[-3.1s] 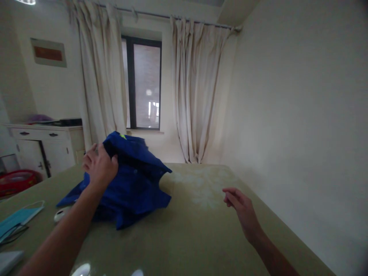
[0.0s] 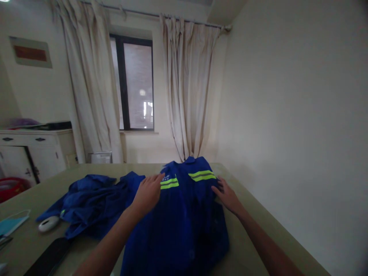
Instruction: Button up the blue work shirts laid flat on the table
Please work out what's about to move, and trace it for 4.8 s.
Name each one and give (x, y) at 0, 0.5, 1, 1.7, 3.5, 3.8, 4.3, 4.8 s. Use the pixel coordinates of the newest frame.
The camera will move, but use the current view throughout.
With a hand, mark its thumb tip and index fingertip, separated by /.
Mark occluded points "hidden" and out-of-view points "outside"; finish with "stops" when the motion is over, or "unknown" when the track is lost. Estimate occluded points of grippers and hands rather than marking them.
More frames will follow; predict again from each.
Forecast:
blue work shirt with neon stripes: (179, 215) (177, 222) (175, 226) (178, 216) (183, 231) (184, 230) (181, 199) (180, 226)
right hand: (213, 186)/(216, 177) (215, 213)/(211, 203) (265, 233)/(263, 229) (192, 206)/(194, 195) (256, 265)/(255, 261) (210, 274)/(210, 239) (199, 207)/(196, 199) (223, 270)/(214, 253)

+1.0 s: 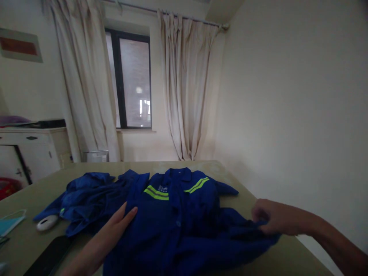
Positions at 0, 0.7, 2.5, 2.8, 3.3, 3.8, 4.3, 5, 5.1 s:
blue work shirt with neon stripes: (177, 221) (178, 215) (182, 226) (183, 225) (180, 196) (181, 221) (183, 223) (181, 212) (180, 210)
left hand: (132, 206)/(133, 203) (168, 222)/(163, 202) outside/(130, 239) outside/(174, 253) (171, 218)/(176, 203) outside/(178, 269) (173, 241)/(179, 233) (178, 220)/(183, 221) (179, 218)/(182, 220)
right hand: (260, 225)/(259, 221) (191, 203)/(193, 193) (253, 255)/(251, 251) (210, 266)/(209, 233) (198, 204)/(195, 196) (222, 261)/(213, 246) (203, 228)/(204, 217) (186, 211)/(179, 209) (187, 213)/(180, 213)

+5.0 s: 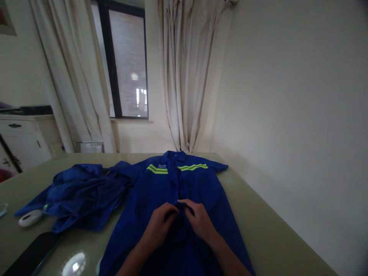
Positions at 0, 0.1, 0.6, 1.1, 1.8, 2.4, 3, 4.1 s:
left hand: (176, 214)/(181, 214) (176, 212)/(179, 214) (174, 216)/(180, 217) (177, 216)/(181, 212) (175, 215)/(180, 213) (177, 213)/(180, 214) (177, 211)/(177, 215) (173, 211)/(170, 216)
right hand: (184, 205)/(176, 202) (185, 207)/(177, 207) (183, 214)/(177, 217) (180, 210)/(177, 214) (179, 213)/(181, 216) (181, 209)/(178, 212) stops

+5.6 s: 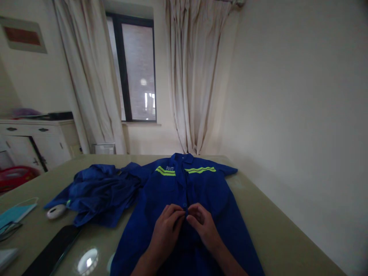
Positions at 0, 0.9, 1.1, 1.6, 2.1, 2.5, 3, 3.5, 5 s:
blue work shirt with neon stripes: (185, 209) (185, 207) (186, 207) (185, 205) (185, 207) (184, 207) (185, 207) (185, 207) (187, 217)
left hand: (182, 216)/(187, 215) (182, 218)/(186, 219) (183, 221)/(188, 222) (187, 223)/(192, 224) (186, 218)/(186, 219) (186, 217)/(186, 222) (186, 215)/(185, 219) (186, 215)/(184, 218) (185, 263)/(192, 262)
right hand: (186, 216)/(187, 214) (185, 214)/(187, 221) (186, 215)/(187, 219) (188, 215)/(188, 214) (187, 214)/(187, 215) (186, 213)/(186, 217) (186, 216)/(188, 215) (185, 221)/(187, 219) (200, 258)/(198, 258)

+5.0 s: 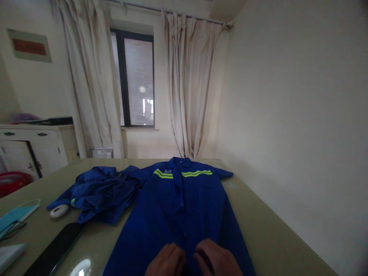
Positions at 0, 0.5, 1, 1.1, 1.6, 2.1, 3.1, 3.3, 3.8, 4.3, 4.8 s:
blue work shirt with neon stripes: (183, 212) (182, 207) (185, 201) stops
left hand: (181, 252)/(188, 252) (180, 215)/(184, 210) (182, 213)/(187, 210) (182, 213)/(186, 211) (184, 213)/(187, 213) (181, 213)/(189, 212) (182, 210)/(188, 209) (182, 210)/(186, 209) (183, 208)/(186, 210) (183, 205)/(183, 208) (184, 210)/(187, 212)
right hand: (194, 246)/(193, 247) (187, 211)/(185, 203) (193, 198)/(193, 195) (192, 197)/(193, 197) (190, 200)/(190, 200) (192, 205)/(192, 202) (190, 211)/(187, 209) (189, 208)/(186, 209) (189, 201)/(186, 204) (190, 204)/(191, 204) (189, 208)/(190, 207)

